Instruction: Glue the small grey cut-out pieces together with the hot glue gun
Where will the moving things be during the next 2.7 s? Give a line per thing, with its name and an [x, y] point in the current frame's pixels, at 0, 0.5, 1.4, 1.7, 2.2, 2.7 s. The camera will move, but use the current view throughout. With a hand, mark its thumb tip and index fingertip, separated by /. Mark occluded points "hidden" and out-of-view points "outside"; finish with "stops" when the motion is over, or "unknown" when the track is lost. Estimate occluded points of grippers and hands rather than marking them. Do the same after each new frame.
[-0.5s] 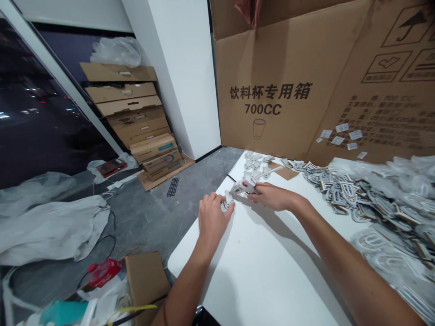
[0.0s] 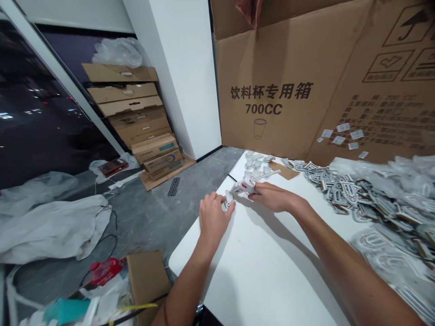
white hot glue gun: [244, 188] [244, 189] [256, 180] [273, 158] [336, 129] [344, 122]
small grey cut-out piece: [227, 203] [227, 202] [229, 200] [229, 197] [230, 198] [232, 178]
left hand: [231, 203]/[227, 203] [231, 203]/[226, 204] [231, 205]/[229, 201] [230, 204]/[229, 200] [232, 202]/[230, 199] [236, 181]/[231, 179]
right hand: [249, 196]/[252, 200] [249, 196]/[256, 200] [254, 190]/[259, 191] [268, 162]/[268, 164] [322, 130]/[321, 125] [333, 120]/[326, 117]

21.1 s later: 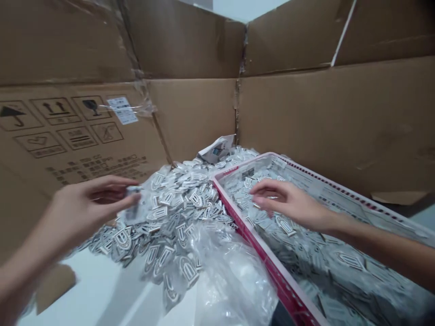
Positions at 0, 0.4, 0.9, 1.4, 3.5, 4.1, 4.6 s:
small grey cut-out piece: hidden [239, 189] [227, 184] [205, 218] hidden hidden hidden
right hand: [254, 202]/[251, 198] [241, 198]/[238, 185] [253, 189]/[253, 186] [248, 213]/[244, 207] [302, 169]/[302, 169] [231, 189]/[229, 188] [226, 187]/[228, 184]

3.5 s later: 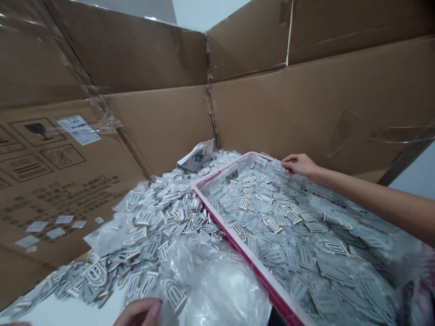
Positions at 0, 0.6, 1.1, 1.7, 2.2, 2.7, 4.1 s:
grey cut-out piece in clear bag: [174, 294] [174, 294] [174, 294] [174, 294] [174, 294] [164, 324] outside
right hand: [280, 166]/[280, 167] [216, 196]/[213, 196] [211, 195]/[213, 192] [210, 202]/[207, 200] [216, 185]/[215, 185] [14, 137]/[45, 183] outside

